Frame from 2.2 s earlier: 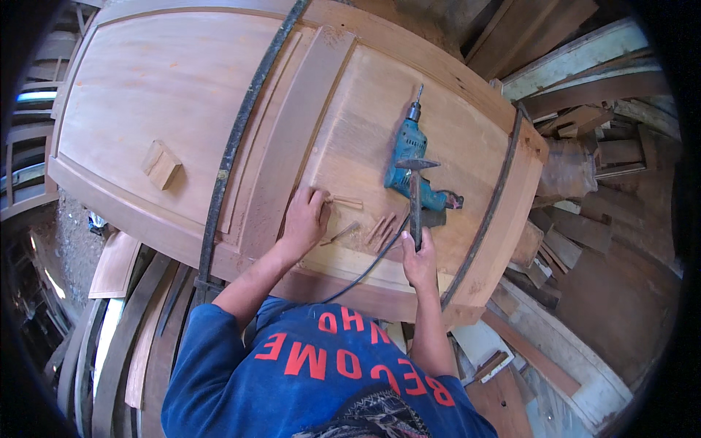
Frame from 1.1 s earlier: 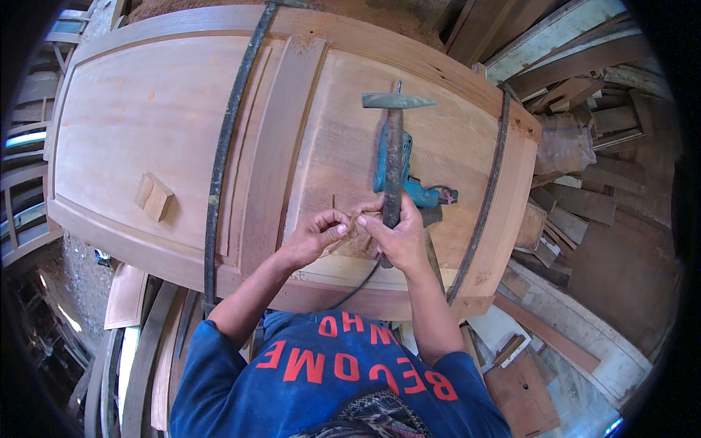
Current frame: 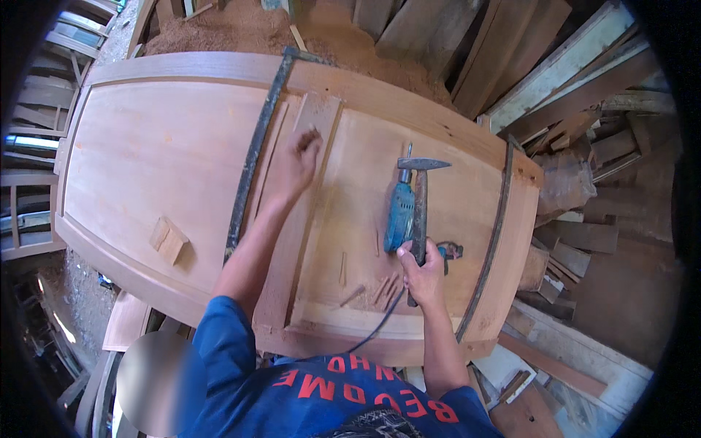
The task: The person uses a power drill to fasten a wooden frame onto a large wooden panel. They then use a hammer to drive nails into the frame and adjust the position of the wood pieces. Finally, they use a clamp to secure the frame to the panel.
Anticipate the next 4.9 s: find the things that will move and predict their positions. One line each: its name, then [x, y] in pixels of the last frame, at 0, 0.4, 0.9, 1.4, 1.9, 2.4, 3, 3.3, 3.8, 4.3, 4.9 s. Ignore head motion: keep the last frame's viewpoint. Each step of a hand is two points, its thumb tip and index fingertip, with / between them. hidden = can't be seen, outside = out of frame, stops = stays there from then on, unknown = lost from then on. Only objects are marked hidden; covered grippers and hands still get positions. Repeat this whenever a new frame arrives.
hammer with dark handle: [421, 208] [396, 155] [362, 86] [408, 84] [359, 100] [343, 98] [375, 114] [380, 117] [336, 94] [333, 114] [326, 191]
small wooden peg: [312, 134] [319, 78] [323, 81] [326, 83] [326, 83] hidden hidden hidden hidden hidden hidden
left hand: [318, 141]/[316, 134] [320, 89]/[320, 83] [320, 91]/[323, 84] [313, 124]/[297, 100] [322, 180]/[299, 151] [320, 176]/[297, 147] [322, 177]/[298, 147] [322, 183]/[297, 153] [319, 180]/[295, 150] [309, 171]/[288, 146] [225, 325]/[200, 321]
right hand: [401, 250]/[406, 251] [386, 210]/[393, 212] [366, 131]/[375, 117] [364, 125]/[380, 107] [355, 132]/[364, 134] [353, 133]/[365, 131] [355, 134]/[365, 134] [355, 140]/[364, 141] [343, 133]/[352, 134] [340, 150]/[352, 150] [391, 320]/[392, 307]

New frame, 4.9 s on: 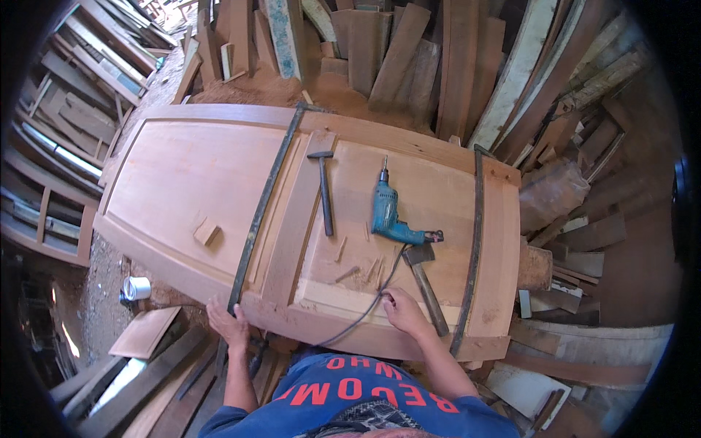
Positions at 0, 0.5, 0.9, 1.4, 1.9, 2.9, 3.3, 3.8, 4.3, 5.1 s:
left hand: [236, 306]/[215, 296] [234, 317]/[213, 306] [232, 310]/[211, 301] outside [406, 395]/[417, 383] [443, 374]/[438, 374] [444, 363]/[440, 363] stops
right hand: [385, 302]/[385, 291] [402, 351]/[402, 344] [408, 379]/[411, 374] [454, 374]/[454, 374] [449, 376]/[452, 376] [451, 379]/[448, 379] [451, 378]/[449, 378] [450, 375]/[451, 375] stops

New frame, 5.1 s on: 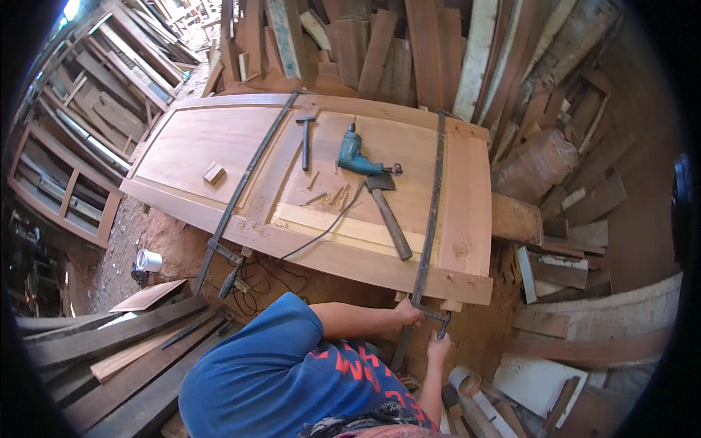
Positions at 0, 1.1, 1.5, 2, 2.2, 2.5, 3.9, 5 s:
long steel bar clamp: [434, 214] [439, 225] [439, 229] [409, 220] [381, 193] [331, 176] [174, 182] [156, 155]
left hand: [424, 316]/[422, 316] [422, 317]/[420, 316] [422, 318]/[417, 316] [403, 271]/[397, 280] [368, 249]/[362, 256] [316, 239]/[312, 246] [170, 209]/[173, 207] [150, 211]/[157, 207]
right hand: [433, 332]/[435, 336] [429, 340]/[444, 338] [438, 339]/[447, 343] [427, 259]/[421, 263] [386, 203]/[378, 208] [340, 190]/[336, 200] [225, 219]/[229, 220] [173, 181]/[173, 186]

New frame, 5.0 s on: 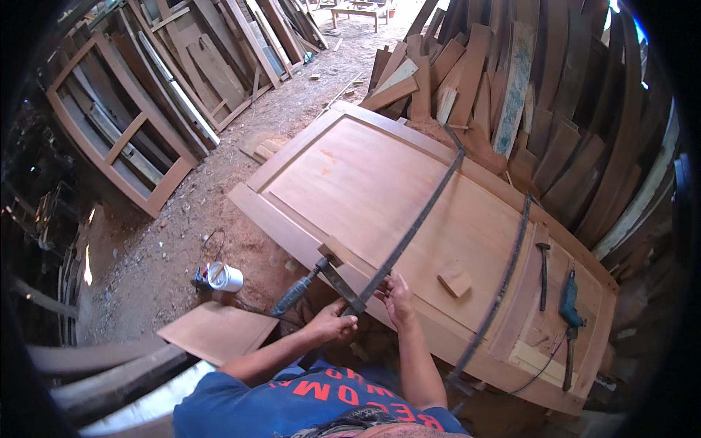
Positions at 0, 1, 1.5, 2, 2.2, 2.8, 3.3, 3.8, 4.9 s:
long steel bar clamp: [407, 239] [339, 164] [324, 172] [305, 172] [312, 176] [312, 193] [306, 192] [305, 186] [311, 197]
left hand: [359, 318]/[361, 305] [299, 227]/[304, 236] [291, 224]/[295, 232] [269, 233]/[266, 244] [268, 240]/[265, 251] [256, 266]/[248, 270] [253, 261]/[252, 264] [262, 245]/[264, 250] [263, 251]/[259, 256]
right hand: [399, 273]/[387, 273] [327, 191]/[320, 198] [287, 249]/[287, 254] [265, 238]/[261, 246] [267, 245]/[263, 255] [251, 270]/[251, 277] [249, 264]/[251, 269] [242, 265]/[244, 271] [231, 253]/[237, 258]

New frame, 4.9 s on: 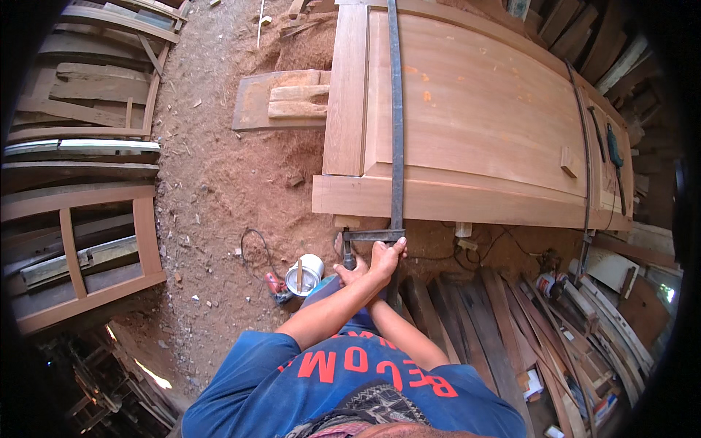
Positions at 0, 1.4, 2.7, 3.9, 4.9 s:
right hand: [336, 262]/[345, 259] [340, 272]/[354, 259] [341, 272]/[344, 258] [374, 290]/[377, 283] [352, 313]/[358, 308]

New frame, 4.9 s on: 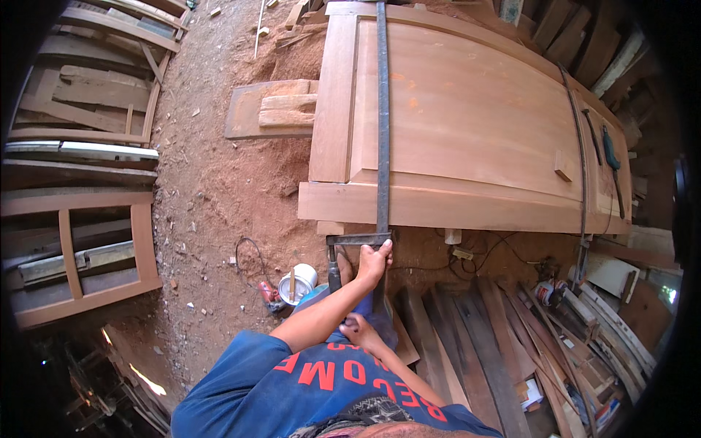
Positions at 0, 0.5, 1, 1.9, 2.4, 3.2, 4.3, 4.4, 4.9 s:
left hand: [390, 239]/[390, 253] [389, 239]/[389, 253] [391, 242]/[391, 256] [394, 242]/[393, 257] [394, 243]/[394, 258] [392, 246]/[392, 255] [334, 224]/[332, 215] stops
right hand: [341, 322]/[347, 318] [321, 283]/[326, 269] [336, 276]/[328, 278] [323, 274]/[331, 275] [324, 275]/[326, 277] [322, 273]/[329, 272] [330, 277]/[330, 274] [329, 277]/[330, 274] [319, 268]/[325, 275]

